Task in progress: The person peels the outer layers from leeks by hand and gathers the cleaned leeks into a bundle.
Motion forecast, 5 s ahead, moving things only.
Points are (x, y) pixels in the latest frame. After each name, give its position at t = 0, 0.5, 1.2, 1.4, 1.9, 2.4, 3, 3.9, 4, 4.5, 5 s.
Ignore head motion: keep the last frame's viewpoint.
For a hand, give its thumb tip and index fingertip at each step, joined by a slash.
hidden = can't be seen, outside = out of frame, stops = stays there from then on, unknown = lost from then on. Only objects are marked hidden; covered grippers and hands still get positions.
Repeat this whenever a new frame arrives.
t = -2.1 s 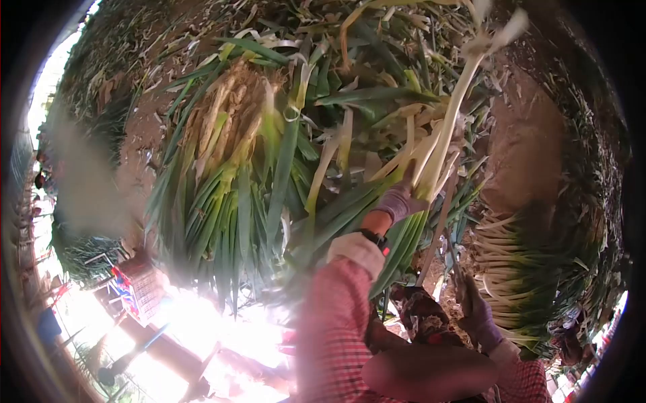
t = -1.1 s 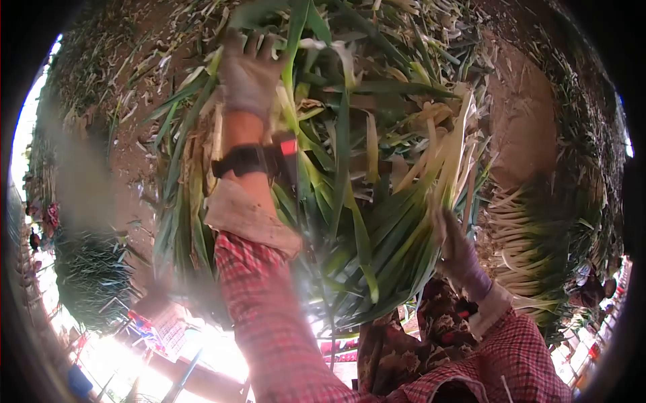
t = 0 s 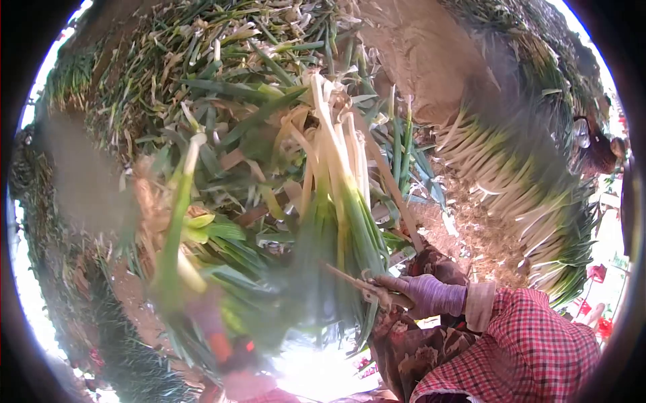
thin-bladed knife: (363, 285) (366, 295) (310, 267) (305, 250) (309, 236) (364, 290) (348, 309) (304, 253) (299, 231) (440, 222) (305, 302)
thick leek: (198, 285) (310, 283) (292, 295) (283, 297) (283, 281) (308, 275) (297, 276) (275, 304) (286, 309) (340, 207) (320, 201)
left hand: (207, 284)/(196, 277) (323, 285)/(312, 277) (319, 300)/(311, 283) (309, 304)/(303, 283) (306, 283)/(299, 264) (333, 286)/(320, 278) (319, 298)/(287, 278) (306, 321)/(296, 295) (313, 323)/(299, 300) (361, 227)/(339, 208) (218, 306)/(202, 303)
right hand: (403, 314)/(377, 276) (402, 302)/(376, 265) (342, 281)/(317, 258) (335, 276)/(318, 248) (339, 270)/(318, 236) (399, 314)/(376, 282) (385, 325)/(360, 294) (330, 279)/(307, 247) (335, 264)/(313, 229) (429, 234)/(416, 203) (352, 329)/(308, 303)

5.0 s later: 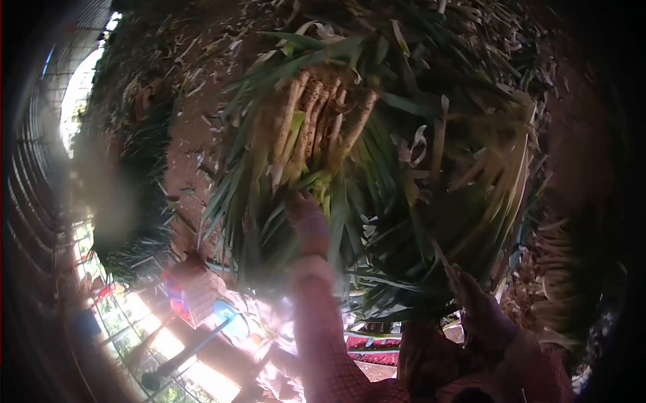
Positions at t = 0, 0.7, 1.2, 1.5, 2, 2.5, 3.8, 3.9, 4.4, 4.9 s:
thin-bladed knife: (448, 267) (441, 245) (420, 225) (409, 169) (413, 273) (400, 205) (527, 214) (546, 227) (470, 284) (408, 288)
leek with broad leaves: (331, 169) (385, 229) (378, 234) (378, 237) (384, 238) (378, 247) (469, 240) (515, 232) (461, 229) (461, 229)
left hand: (317, 207)/(302, 193) (392, 246)/(384, 239) (390, 251)/(386, 249) (384, 259)/(382, 246) (385, 253)/(393, 240) (379, 259)/(386, 265) (473, 258)/(462, 222) (512, 255)/(521, 225) (356, 224)/(333, 209) (361, 251)/(333, 219)
right hand: (462, 315)/(459, 270) (438, 300)/(451, 263) (435, 274)/(435, 233) (419, 194)/(420, 171) (438, 289)/(434, 257) (422, 230)/(419, 198) (524, 249)/(528, 210) (544, 264)/(549, 226) (492, 329)/(495, 283) (422, 332)/(419, 290)

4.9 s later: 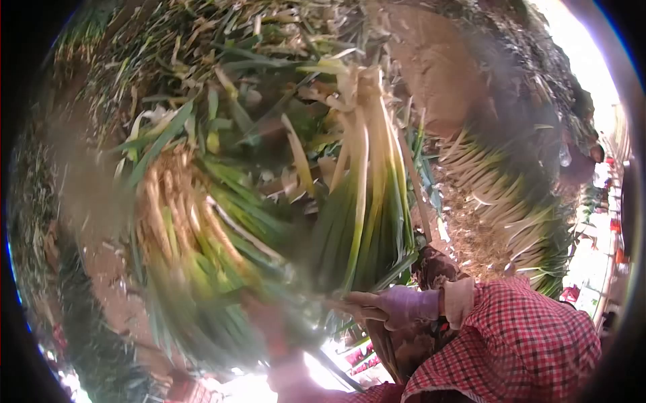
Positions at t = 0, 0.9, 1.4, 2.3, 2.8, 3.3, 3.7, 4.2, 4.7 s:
thin-bladed knife: (338, 304) (330, 299) (279, 272) (258, 243) (282, 261) (429, 219) (380, 204) (316, 210) (332, 244)
leek with long leaves: (247, 274) (290, 289) (279, 297) (289, 300) (281, 311) (387, 145) (355, 181) stops
slender curved leek: hidden hidden hidden hidden hidden hidden hidden (226, 171) (296, 238)
left hand: (283, 296)/(244, 284) (315, 314)/(282, 300) (309, 330)/(293, 309) (301, 318)/(286, 300) (304, 332)/(284, 310) (394, 215)/(364, 155) (336, 217)/(331, 203) (221, 157)/(220, 162) (311, 256)/(303, 251)
right hand: (379, 329)/(349, 300) (378, 317)/(349, 289) (327, 291)/(301, 266) (295, 258)/(274, 236) (324, 274)/(289, 253) (455, 254)/(441, 223) (427, 235)/(401, 197) (359, 244)/(336, 207) (380, 279)/(350, 250)

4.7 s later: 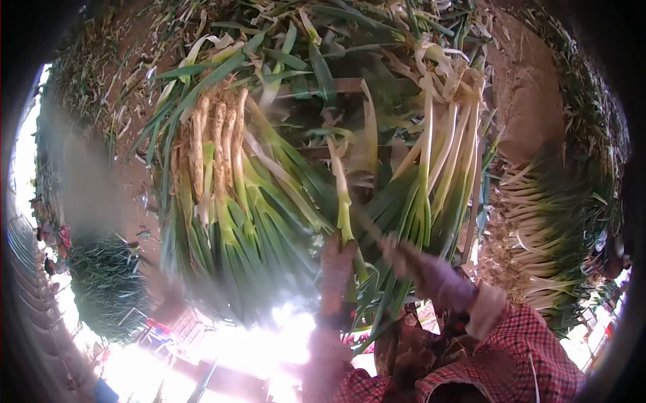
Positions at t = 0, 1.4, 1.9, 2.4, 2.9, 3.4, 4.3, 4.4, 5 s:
thin-bladed knife: (381, 240) (354, 214) (372, 201) (434, 180) (447, 250) (351, 191) (485, 267) (470, 292) (464, 286)
slender curved leek: (345, 220) (355, 266) (368, 266) (396, 272) (417, 207) (402, 214) stops
thin leek: hidden hidden hidden hidden (278, 155) (274, 141) (498, 256) (449, 236) (435, 219)
left hand: (352, 241)/(344, 232) (362, 279)/(349, 255) (374, 280)/(359, 254) (410, 295)/(396, 262) (424, 249)/(413, 225) (297, 153)/(267, 143) (444, 267)/(443, 247) (417, 255)/(413, 240) (393, 211)/(395, 192)
right hand: (412, 293)/(397, 254) (384, 245)/(373, 212) (391, 224)/(385, 192) (454, 229)/(449, 186) (463, 253)/(449, 244) (382, 242)/(371, 193) (489, 308)/(494, 268) (490, 317)/(490, 285) (486, 315)/(476, 283)

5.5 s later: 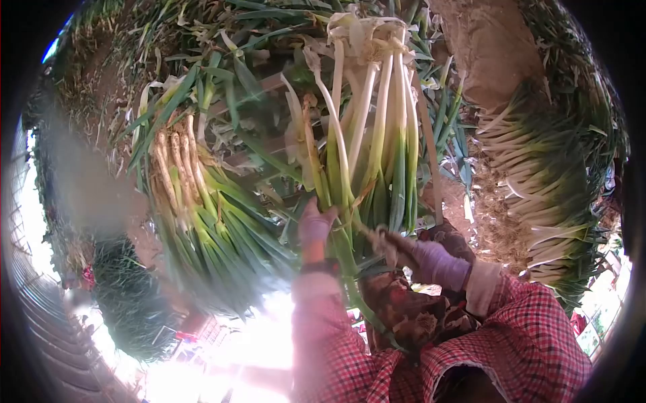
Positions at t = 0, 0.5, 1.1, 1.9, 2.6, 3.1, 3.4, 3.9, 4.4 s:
thin-bladed knife: (373, 237) (327, 246) (293, 221) (304, 165) (338, 161) (368, 259) (264, 258) (240, 278) (225, 253)
thin leek: (324, 196) (276, 210) (253, 208) (244, 185) (304, 216) hidden hidden hidden hidden
leek with dark leaves: hidden hidden hidden hidden hidden hidden (199, 221) (216, 242) (233, 251)
left hand: (332, 207)/(312, 201) (281, 214)/(307, 211) (282, 217)/(285, 212) (262, 174)/(253, 176) (325, 222)/(322, 213) (252, 218)/(251, 216) (214, 228)/(196, 229) (230, 252)/(208, 238) (245, 262)/(224, 248)
right hand: (411, 272)/(386, 231) (361, 280)/(342, 239) (325, 247)/(311, 217) (336, 195)/(300, 191) (356, 196)/(345, 166) (443, 259)/(434, 206) (301, 277)/(272, 242) (273, 296)/(251, 269) (251, 276)/(234, 243)

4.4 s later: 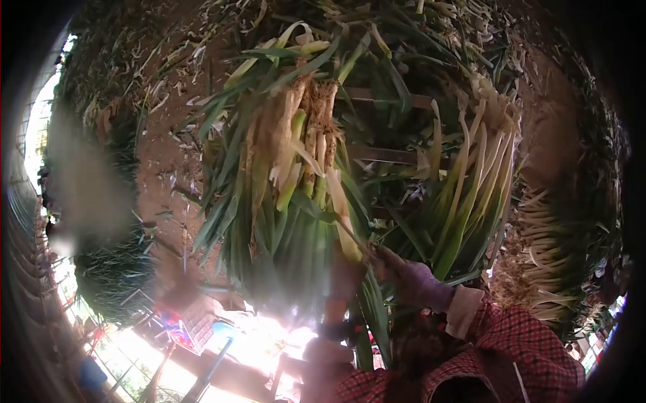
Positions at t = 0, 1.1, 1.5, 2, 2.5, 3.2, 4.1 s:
thin-bladed knife: (362, 248) (355, 230) (376, 201) (382, 199) (386, 208) (476, 235) (419, 246)
leek with dark leaves: (349, 247) (355, 261) (362, 261) (368, 260) (375, 259) (459, 213) (431, 171)
left hand: (363, 263)/(335, 240) (371, 275)/(344, 254) (379, 272)/(345, 251) (387, 269)/(351, 250) (395, 267)/(360, 251) (466, 228)/(452, 206) (373, 272)/(373, 268)
right hand: (390, 279)/(384, 240) (376, 255)/(371, 223) (381, 244)/(385, 212) (391, 232)/(389, 205) (395, 233)/(392, 201) (481, 269)/(479, 236) (434, 301)/(418, 273)

